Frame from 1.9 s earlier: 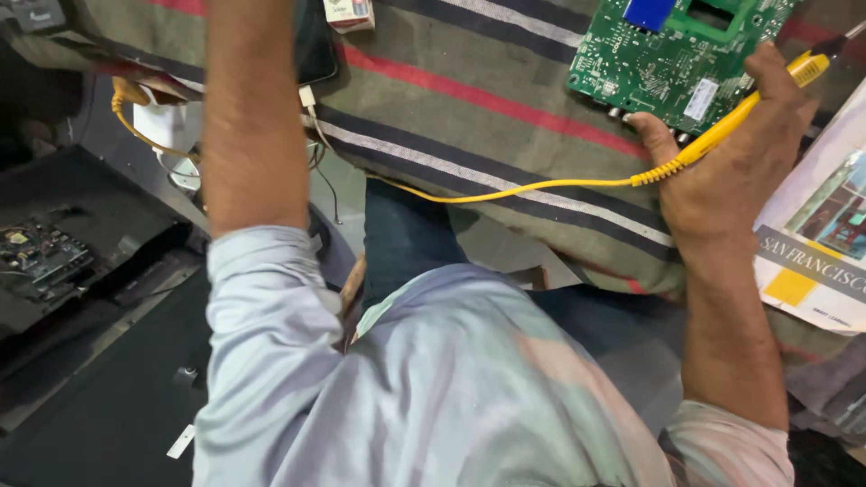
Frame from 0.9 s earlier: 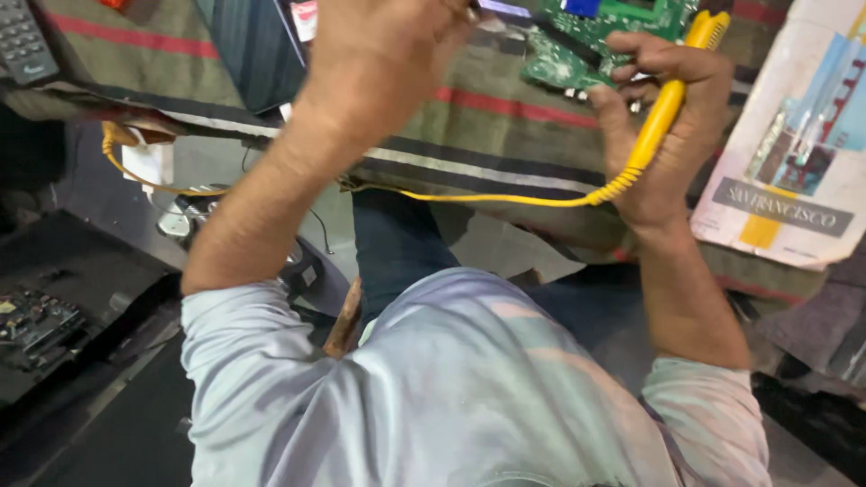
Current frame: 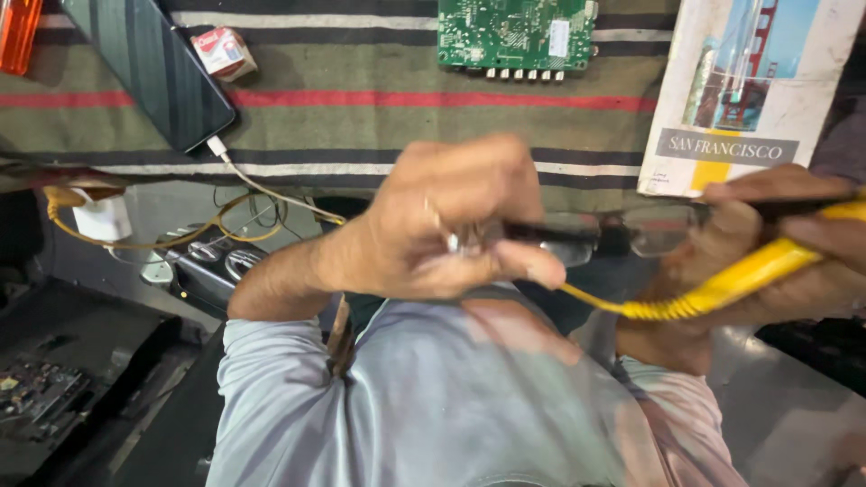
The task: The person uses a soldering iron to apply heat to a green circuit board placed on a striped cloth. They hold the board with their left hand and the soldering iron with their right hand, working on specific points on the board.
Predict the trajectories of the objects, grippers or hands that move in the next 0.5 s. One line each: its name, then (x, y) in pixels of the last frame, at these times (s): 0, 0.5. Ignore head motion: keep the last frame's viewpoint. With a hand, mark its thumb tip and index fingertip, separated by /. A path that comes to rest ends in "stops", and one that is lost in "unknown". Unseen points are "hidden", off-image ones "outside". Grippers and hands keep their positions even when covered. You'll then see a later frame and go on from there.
dark-framed eyeglasses: (616, 233) (634, 458)
left hand: (546, 288)/(528, 223) (503, 469)/(494, 454)
right hand: (690, 210)/(765, 227) (663, 388)/(741, 420)

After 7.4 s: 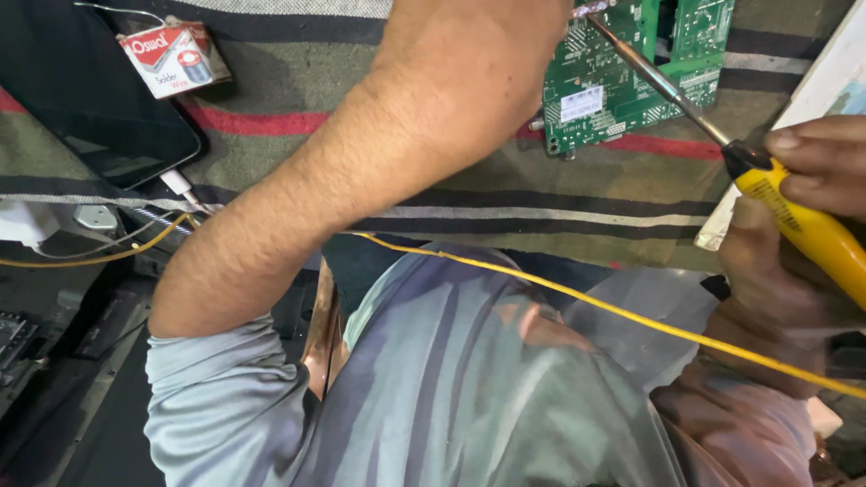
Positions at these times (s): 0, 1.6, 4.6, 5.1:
yellow soldering iron: (771, 187) (743, 159) (741, 160) (740, 167)
left hand: (536, 46)/(548, 17) (508, 31)/outside unknown
right hand: (746, 197)/(784, 186) (727, 192)/(756, 170) (736, 197)/(754, 164) (735, 205)/(756, 175)

